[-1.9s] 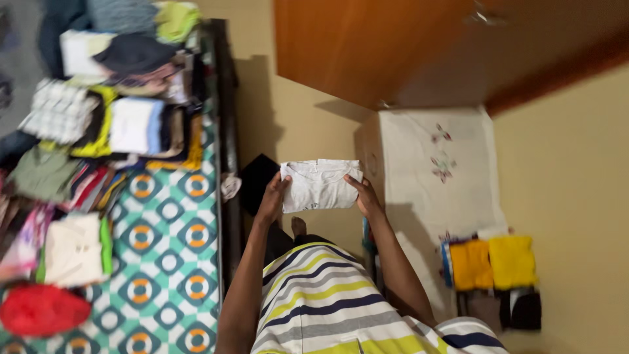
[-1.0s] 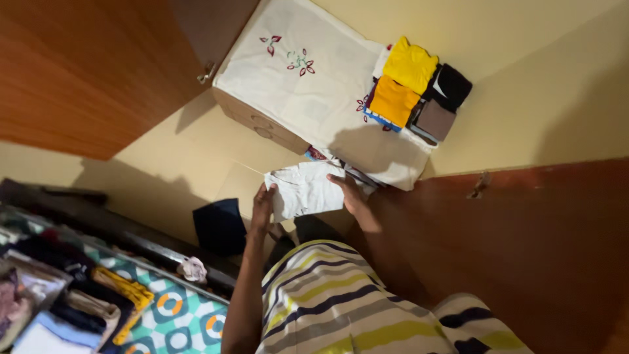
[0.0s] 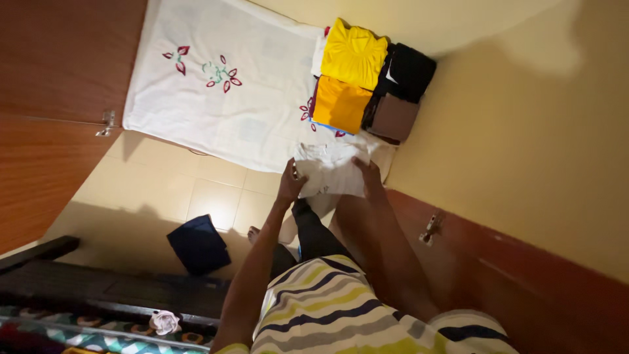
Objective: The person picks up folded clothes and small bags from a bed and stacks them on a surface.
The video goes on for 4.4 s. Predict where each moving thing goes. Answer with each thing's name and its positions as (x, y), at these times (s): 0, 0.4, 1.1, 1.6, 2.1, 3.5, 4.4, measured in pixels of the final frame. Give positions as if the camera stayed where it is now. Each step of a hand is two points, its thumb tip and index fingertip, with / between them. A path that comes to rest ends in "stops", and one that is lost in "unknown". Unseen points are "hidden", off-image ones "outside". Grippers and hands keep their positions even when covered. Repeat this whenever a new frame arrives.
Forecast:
folded white T-shirt: (331, 169) (345, 132) (345, 100) (342, 101) (342, 102) (342, 102) hidden
left hand: (307, 177)/(297, 157) (320, 134)/(313, 114) (334, 119)/(336, 98) (326, 130)/(336, 115) (316, 134)/(322, 119) (223, 233)/(201, 226) outside
right hand: (355, 159)/(354, 156) (370, 119)/(373, 113) (359, 105)/(368, 86) (350, 118)/(342, 97) (333, 128)/(334, 109) (220, 210)/(213, 205) outside

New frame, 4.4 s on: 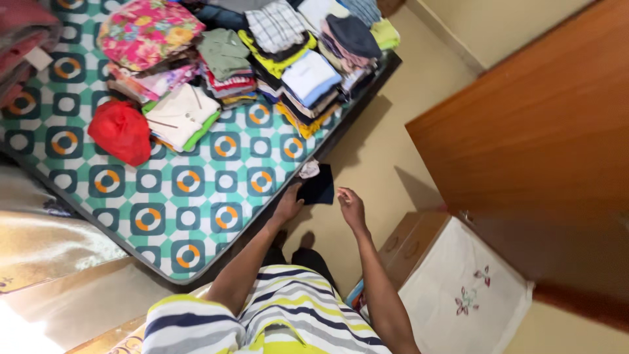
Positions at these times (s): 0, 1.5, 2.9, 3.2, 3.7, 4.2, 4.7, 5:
cream polo shirt with brown trim: (181, 115) (180, 113) (194, 126) (214, 141) (248, 148) (271, 168) (334, 193) (371, 227)
left hand: (306, 199)/(302, 178) (182, 124)/(175, 137) (178, 130)/(172, 132) (198, 148)/(192, 147) (230, 154)/(224, 150) (245, 168)/(244, 164) (314, 182)/(315, 176) (357, 212)/(358, 207)
right hand: (338, 194)/(339, 188) (205, 107)/(203, 91) (202, 110)/(205, 111) (228, 129)/(226, 126) (265, 142)/(260, 131) (289, 163)/(289, 155) (355, 207)/(360, 200) (390, 247)/(395, 240)

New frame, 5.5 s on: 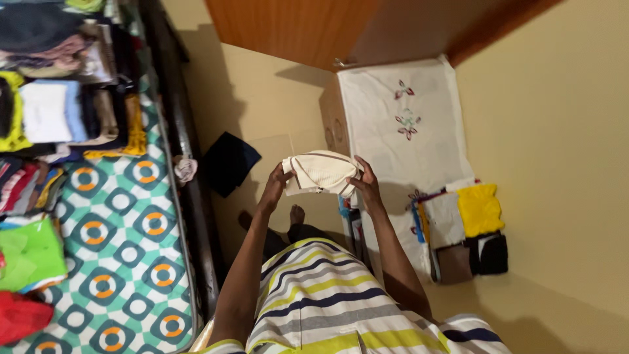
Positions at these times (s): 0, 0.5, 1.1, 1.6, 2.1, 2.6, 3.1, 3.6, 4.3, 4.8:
cream polo shirt with brown trim: (320, 173) (360, 188) (380, 211) (404, 226) (440, 228) (445, 225) (442, 223) (444, 218) stops
left hand: (294, 172)/(295, 164) (341, 172)/(345, 169) (374, 187)/(375, 183) (405, 203)/(404, 200) (443, 207)/(443, 203) (447, 214)/(457, 197) (432, 219)/(443, 211) (432, 205)/(444, 193) (360, 173)/(360, 158) (271, 187)/(264, 172)
right hand: (348, 180)/(355, 158) (387, 203)/(392, 191) (404, 227)/(409, 222) (429, 240)/(436, 238) (465, 241)/(466, 239) (463, 237)/(468, 234) (453, 237)/(472, 238) (455, 219)/(469, 215) (393, 171)/(399, 161) (300, 165)/(302, 152)

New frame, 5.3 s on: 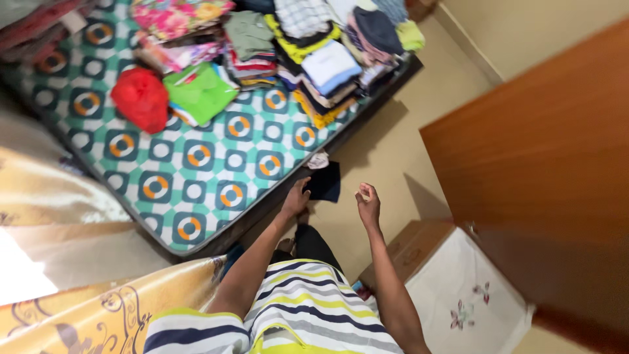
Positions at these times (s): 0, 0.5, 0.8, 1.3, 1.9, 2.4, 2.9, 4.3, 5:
lime green polo shirt: (200, 93) (200, 93) (200, 93) (203, 96) (210, 104) (238, 124) (247, 129) (278, 129) (348, 175)
white polo shirt with blue collar: hidden (182, 112) (182, 112) (180, 107) (184, 114) (213, 134) (221, 141) (243, 127) (243, 127)
folded mustard yellow shirt: hidden hidden hidden (179, 118) hidden hidden (214, 136) hidden hidden
left hand: (310, 190)/(310, 174) (253, 163)/(245, 150) (232, 137)/(220, 129) (197, 109)/(179, 116) (201, 115)/(188, 113) (229, 133)/(216, 129) (236, 145)/(223, 155) (263, 128)/(261, 124) (335, 160)/(339, 158)
right hand: (355, 191)/(361, 181) (291, 135)/(292, 124) (265, 109)/(264, 99) (227, 87)/(229, 72) (227, 96)/(229, 82) (257, 118)/(259, 105) (266, 126)/(274, 112) (292, 118)/(290, 115) (368, 183)/(367, 181)

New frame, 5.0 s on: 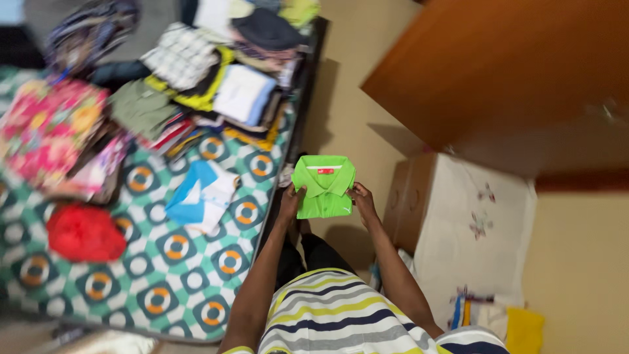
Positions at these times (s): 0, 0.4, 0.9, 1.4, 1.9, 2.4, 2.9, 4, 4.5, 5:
lime green polo shirt: (323, 186) (385, 217) (429, 265) (456, 305) (461, 330) (474, 337) (494, 340) stops
left hand: (305, 186)/(307, 179) (375, 208)/(375, 205) (430, 254)/(430, 252) (465, 293)/(463, 292) (471, 315)/(473, 312) (485, 321)/(487, 319) (506, 326)/(511, 325) (480, 323)/(493, 321) (489, 286)/(491, 284) (444, 254)/(444, 253)
right hand: (346, 188)/(345, 185) (409, 230)/(408, 226) (455, 290)/(453, 287) (478, 335)/(475, 331) outside outside outside (502, 351)/outside (517, 317)/(526, 316) (484, 272)/(490, 267)

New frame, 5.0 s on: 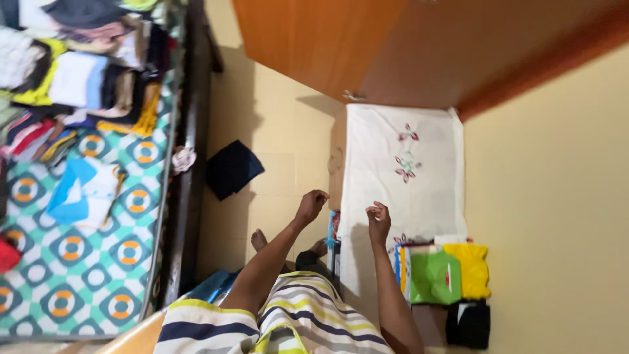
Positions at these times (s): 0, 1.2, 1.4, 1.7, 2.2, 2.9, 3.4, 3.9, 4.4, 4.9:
white polo shirt with blue collar: (84, 193) (84, 193) (84, 193) (84, 193) (86, 191) (92, 191) (91, 189) (111, 190) (130, 174) (188, 173)
left hand: (326, 197)/(328, 195) (111, 219)/(113, 216) (95, 223)/(96, 221) (70, 227)/(70, 226) (79, 213)/(79, 228) (70, 211)/(85, 215) (75, 212)/(76, 211) (101, 212)/(100, 211) (94, 195)/(103, 191) (151, 187)/(159, 180)
right hand: (367, 205)/(374, 198) (140, 172)/(137, 164) (114, 173)/(110, 167) (82, 167)/(80, 163) (82, 172)/(79, 166) (85, 170)/(97, 165) (85, 174)/(93, 173) (101, 170)/(99, 168) (136, 164)/(133, 153) (194, 177)/(198, 162)

